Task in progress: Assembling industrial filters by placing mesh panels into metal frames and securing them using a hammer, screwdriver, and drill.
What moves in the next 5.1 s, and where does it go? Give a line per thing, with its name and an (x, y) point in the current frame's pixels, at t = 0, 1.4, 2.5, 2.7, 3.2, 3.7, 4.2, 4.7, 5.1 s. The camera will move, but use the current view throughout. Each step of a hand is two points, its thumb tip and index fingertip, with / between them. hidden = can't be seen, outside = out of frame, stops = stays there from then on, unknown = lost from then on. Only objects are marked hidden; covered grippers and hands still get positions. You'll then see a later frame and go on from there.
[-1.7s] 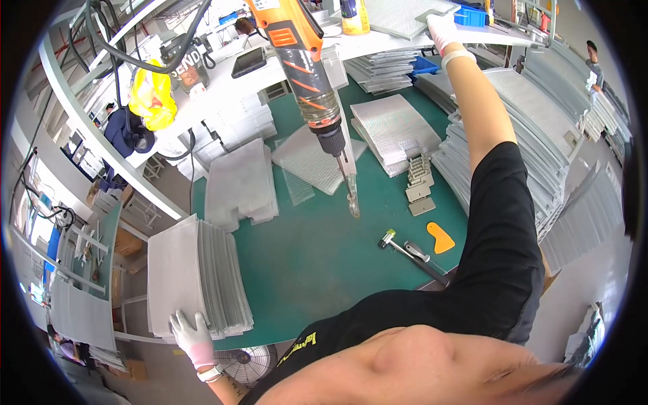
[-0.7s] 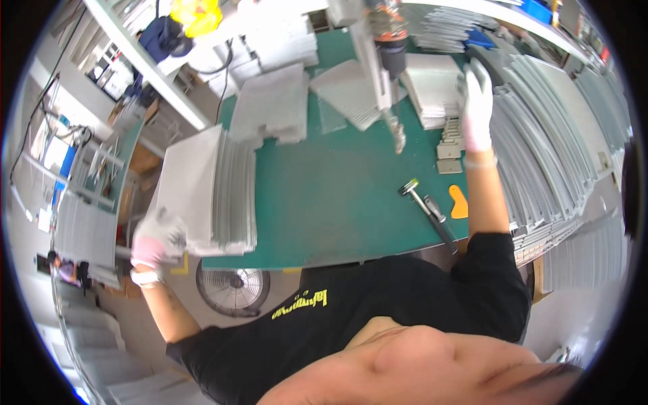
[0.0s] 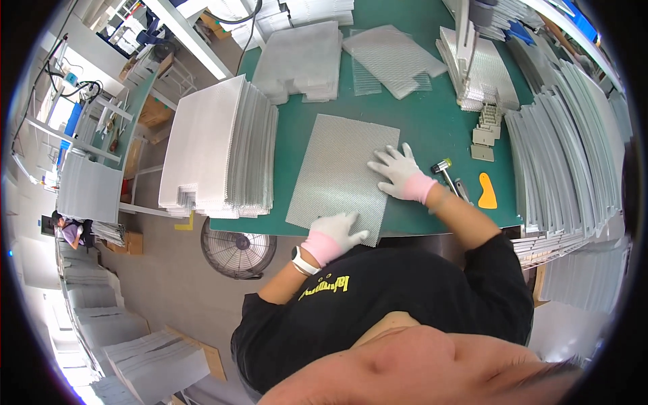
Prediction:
notched metal mesh sheet: hidden (347, 122) (350, 169) (350, 169) hidden hidden hidden hidden hidden
notched metal mesh sheet: (202, 142) (202, 142) (186, 148) (149, 126) (354, 172) (345, 165) (345, 169) (349, 166) (349, 166)
left hand: (365, 233)/(352, 211) (304, 168)/(283, 143) (159, 186)/(140, 166) (160, 180)/(138, 162) (325, 198)/(295, 175) (330, 213)/(310, 188) (331, 215)/(312, 191) (329, 214)/(322, 187) (335, 208)/(326, 181)
right hand: (384, 181)/(374, 158) (403, 152)/(418, 122) (383, 198)/(395, 167) (386, 199)/(396, 167) (399, 182)/(418, 151) (395, 198)/(398, 171) (394, 199)/(395, 177) (407, 121)/(416, 104) (431, 33)/(440, 21)

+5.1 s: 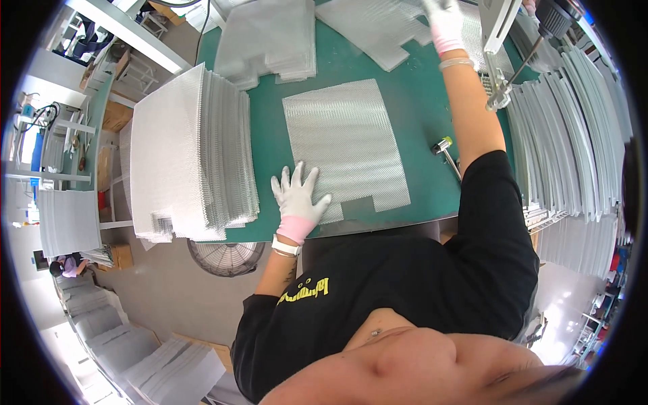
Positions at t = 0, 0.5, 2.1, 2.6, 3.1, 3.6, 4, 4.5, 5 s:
notched metal mesh sheet: hidden (346, 119) (336, 171) (336, 171) hidden hidden hidden hidden hidden
notched metal mesh sheet: (168, 152) (168, 152) (168, 152) (183, 177) (342, 151) (346, 147) (348, 145) (350, 152) (350, 152)
left hand: (329, 198)/(316, 169) (320, 189)/(292, 164) (332, 200)/(315, 172) (259, 231)/(268, 205) (300, 201)/(277, 176) (318, 198)/(293, 176) (319, 198)/(294, 176) (321, 192)/(311, 166) (308, 205)/(290, 180)
right hand: outside (425, 156)/(426, 136) (307, 195)/(294, 159) (274, 188)/(249, 148) (415, 192)/(414, 175) (409, 185)/(406, 172) (408, 188)/(405, 173) (461, 58)/(474, 55) (474, 45)/(474, 47)

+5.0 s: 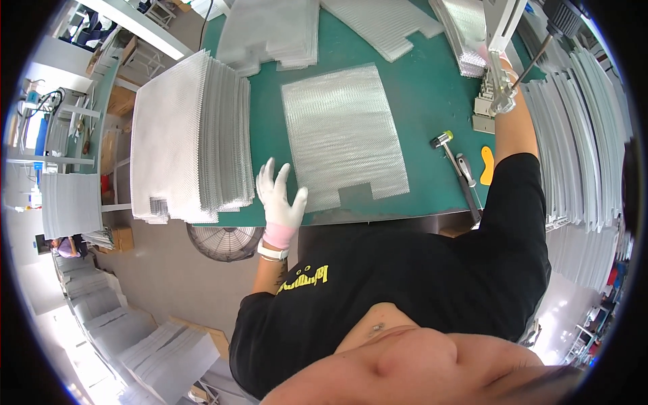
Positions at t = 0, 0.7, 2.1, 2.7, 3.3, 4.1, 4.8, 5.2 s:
layered metal mesh panel: hidden (489, 34) (419, 24) (349, 124) (352, 130) (358, 130) (360, 164) (358, 154)
gray latch plate: (484, 124) (484, 124) (484, 124) (484, 124) (484, 124) (493, 139) (483, 127) (458, 131)
gray latch plate: (484, 107) (484, 107) (484, 107) (484, 107) (484, 107) (484, 107) (501, 133) (400, 236)
left hand: (308, 188)/(292, 161) (306, 187)/(292, 163) (396, 68)/(397, 54) (330, 183)/(304, 151) (335, 185)/(314, 155) (333, 190)/(331, 164) (345, 256)/(349, 244) (332, 220)/(340, 217)
right hand: (496, 47)/(495, 49) (491, 63)/(497, 57) (470, 116)/(495, 99) (404, 164)/(419, 128) (402, 169)/(407, 145) (500, 144)/(507, 132) (482, 136)/(483, 115) (420, 206)/(420, 197)

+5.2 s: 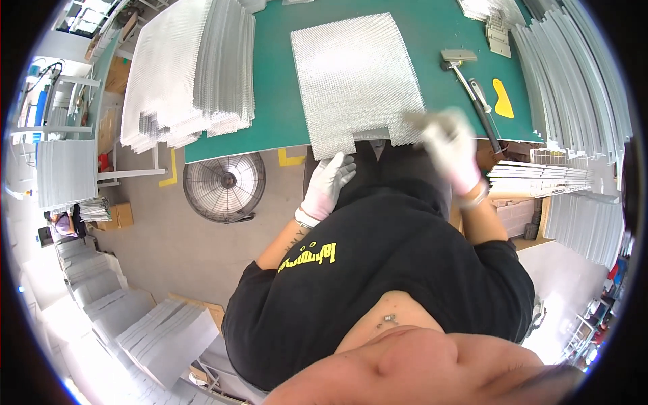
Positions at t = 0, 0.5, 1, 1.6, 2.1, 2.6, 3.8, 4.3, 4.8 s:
layered metal mesh panel: (356, 83) (359, 84) (356, 86) (357, 86) (367, 103) (366, 112) (378, 88) (376, 93) (363, 59)
gray latch plate: (419, 122) (376, 153) (369, 158) (372, 153) (405, 168) (404, 172) (390, 152) (381, 125) (371, 98)
aluminum frame strip: hidden hidden hidden hidden hidden hidden hidden (542, 181) (528, 166)
left hand: (335, 152)/(343, 154) (351, 149)/(357, 151) (359, 154)/(367, 161) (361, 164)/(372, 163) (402, 141)/(413, 113) (406, 152)/(416, 125) (370, 151)/(371, 102) (379, 173)/(400, 142) (415, 146)/(443, 151)
right hand: (430, 121)/(428, 116) (379, 153)/(371, 151) (394, 142)/(387, 151) (388, 151)/(381, 152) (420, 151)/(403, 149) (416, 151)/(408, 150) (461, 148)/(467, 137) (499, 185)/(496, 187) (469, 146)/(463, 147)

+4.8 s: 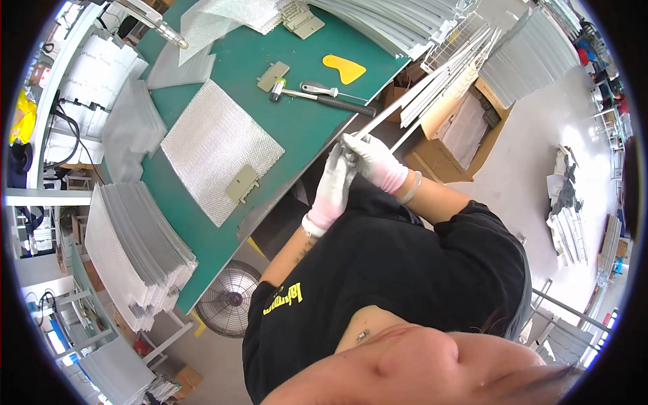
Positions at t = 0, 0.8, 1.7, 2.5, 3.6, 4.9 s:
layered metal mesh panel: (221, 150) (221, 150) (221, 150) (217, 144) (214, 146) (203, 154)
gray latch plate: (242, 184) (242, 184) (242, 184) (240, 169) (234, 173) (231, 173)
aluminum frame strip: (415, 91) (277, 200) (326, 198) (356, 191) (364, 196) (371, 209)
left hand: (321, 171)/(342, 154) (155, 297)/(165, 279) (269, 231)/(281, 221) (264, 129)/(270, 119) (263, 130)/(266, 124) (192, 217)/(197, 205)
right hand: (346, 138)/(343, 142) (428, 97)/(418, 97) (254, 142)/(251, 152) (304, 146)/(290, 128) (305, 152)/(291, 130) (249, 126)/(252, 125)

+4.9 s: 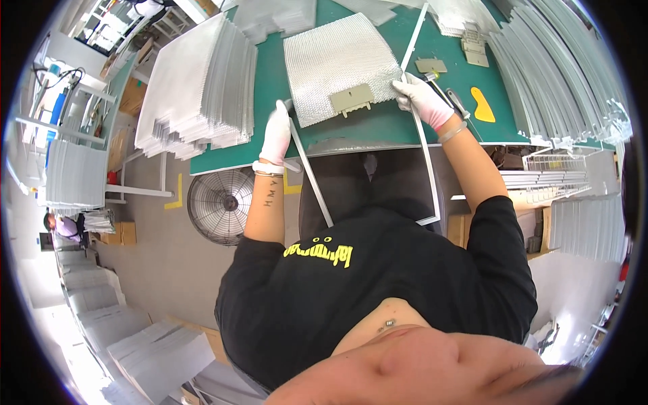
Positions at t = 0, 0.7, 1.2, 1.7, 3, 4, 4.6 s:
layered metal mesh panel: (339, 69) (351, 35) outside outside (335, 5) (352, 67) (361, 74)
gray latch plate: (351, 99) (368, 98) (327, 66) (348, 28) (354, 85) (357, 108) hidden
aluminum frame strip: (423, 221) (418, 218) (368, 157) (359, 113) (356, 117) (357, 110) (355, 65)
left hand: (287, 102)/(296, 98) (298, 116)/(272, 83) (231, 95)/(216, 76) (275, 37)/(269, 35) (296, 77)/(288, 63) (297, 90)/(293, 80) (278, 89)/(285, 77)
right hand: (394, 82)/(396, 84) (428, 85)/(422, 78) (418, 36)/(408, 22) (424, 18)/(421, 8) (415, 73)/(412, 53) (418, 66)/(417, 55) (457, 41)/(452, 41)

